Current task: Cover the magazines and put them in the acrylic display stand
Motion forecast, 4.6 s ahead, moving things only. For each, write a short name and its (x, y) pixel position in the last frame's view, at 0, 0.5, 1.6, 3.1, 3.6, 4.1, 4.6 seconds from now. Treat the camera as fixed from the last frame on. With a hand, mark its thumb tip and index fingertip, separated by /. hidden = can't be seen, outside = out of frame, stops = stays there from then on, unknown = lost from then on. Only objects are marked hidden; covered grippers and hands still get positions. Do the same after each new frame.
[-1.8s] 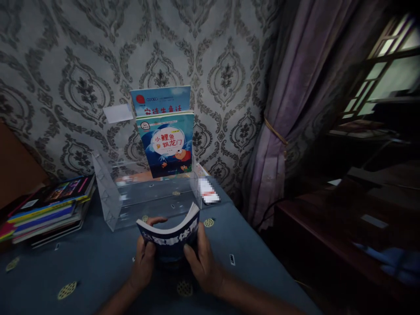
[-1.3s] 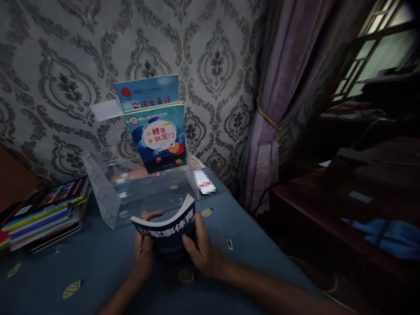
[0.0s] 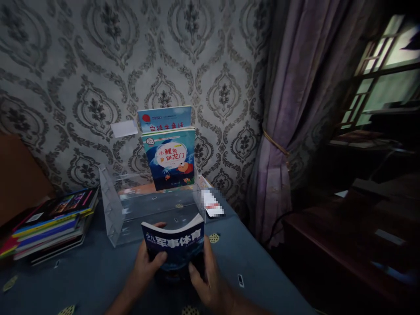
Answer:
dark blue military sports book: (175, 252) (173, 244) (170, 240) (168, 219) (168, 161) (174, 168) (176, 172)
left hand: (164, 248)/(165, 228) (163, 251)/(166, 229) (154, 256)/(159, 240) unknown
right hand: (189, 261)/(195, 225) (195, 252)/(197, 225) (196, 248)/(196, 218) (193, 226)/(193, 202) (198, 167)/(188, 152) (195, 169)/(189, 169) (195, 172)/(192, 175)

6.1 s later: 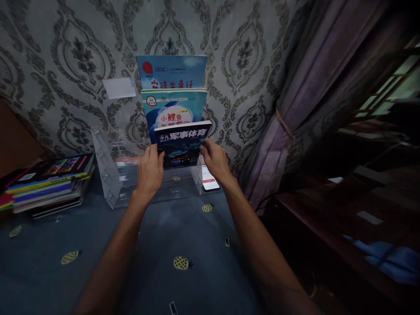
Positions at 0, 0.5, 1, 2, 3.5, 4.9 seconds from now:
dark blue military sports book: (180, 146) (179, 148) (179, 152) (179, 149) (179, 151) (182, 155)
left hand: (161, 152)/(162, 152) (161, 153)/(162, 153) (161, 155)/(162, 157) (161, 156)/(161, 152) (162, 157)/(160, 148) (162, 154)/(158, 144)
right hand: (200, 146)/(198, 149) (200, 148)/(198, 150) (200, 153)/(195, 149) (201, 149)/(198, 140) (201, 149)/(196, 140) unknown

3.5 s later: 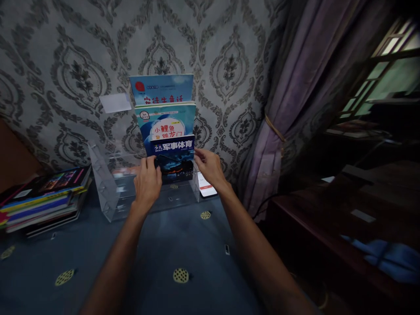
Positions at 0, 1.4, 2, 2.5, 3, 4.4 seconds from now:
black book with pink stripes: (49, 185) (49, 185) (49, 185) (49, 183) (46, 187) (58, 282)
left hand: (157, 167)/(156, 158) (157, 164)/(153, 154) (129, 161)/(121, 151) (85, 186)/(68, 178) (81, 190)/(68, 181) outside/(64, 288)

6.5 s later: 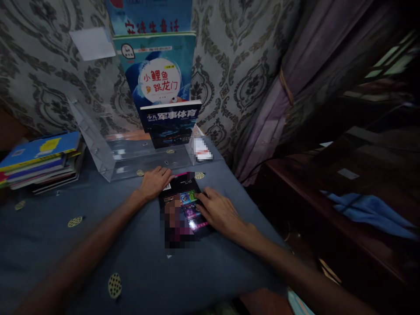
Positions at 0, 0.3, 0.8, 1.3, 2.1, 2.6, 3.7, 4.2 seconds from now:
left hand: (173, 176)/(168, 177) (157, 180)/(160, 179) (156, 192)/(163, 188) (159, 190)/(163, 188) (175, 190)/(182, 181) (186, 183)/(194, 175) (188, 184)/(193, 175) (193, 197)/(203, 189)
right hand: (198, 204)/(196, 201) (195, 198)/(194, 197) (163, 203)/(158, 191) (165, 200)/(163, 186) (183, 190)/(184, 176) (190, 191)/(189, 179) (198, 210)/(193, 193) (198, 211)/(193, 196)

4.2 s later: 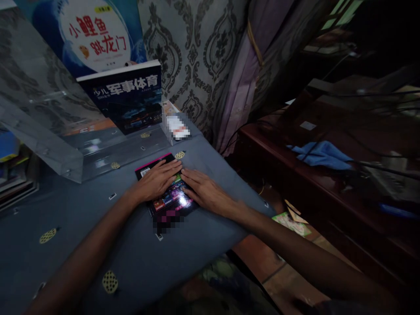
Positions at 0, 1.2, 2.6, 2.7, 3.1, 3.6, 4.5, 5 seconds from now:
left hand: (175, 178)/(184, 168) (186, 196)/(196, 184) (192, 227)/(203, 208) (192, 228)/(202, 208) (188, 236)/(195, 216) (161, 253)/(169, 232) (156, 257)/(161, 238) (155, 256)/(162, 239)
right hand: (183, 190)/(176, 178) (197, 205)/(186, 196) (208, 220)/(196, 212) (208, 220)/(195, 211) (208, 220)/(195, 211) (207, 219)/(193, 211) (165, 245)/(153, 232) (159, 237)/(149, 226)

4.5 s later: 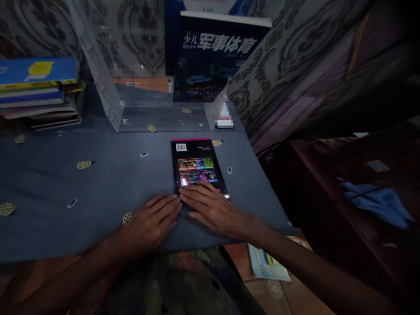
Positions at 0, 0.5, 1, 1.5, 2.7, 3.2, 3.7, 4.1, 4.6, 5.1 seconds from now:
left hand: (174, 219)/(183, 207) (175, 219)/(183, 208) (176, 220)/(184, 206) (174, 206)/(182, 192) (173, 154)/(178, 146) (172, 153)/(178, 147) (179, 152)/(181, 146) (186, 151)/(188, 145) (197, 151)/(198, 145) (212, 151)/(214, 145)
right hand: (188, 214)/(177, 199) (183, 206)/(174, 193) (184, 202)/(172, 191) (182, 190)/(171, 179) (178, 148)/(172, 142) (179, 150)/(173, 143) (184, 151)/(180, 143) (190, 151)/(185, 144) (203, 151)/(199, 148) (217, 150)/(212, 144)

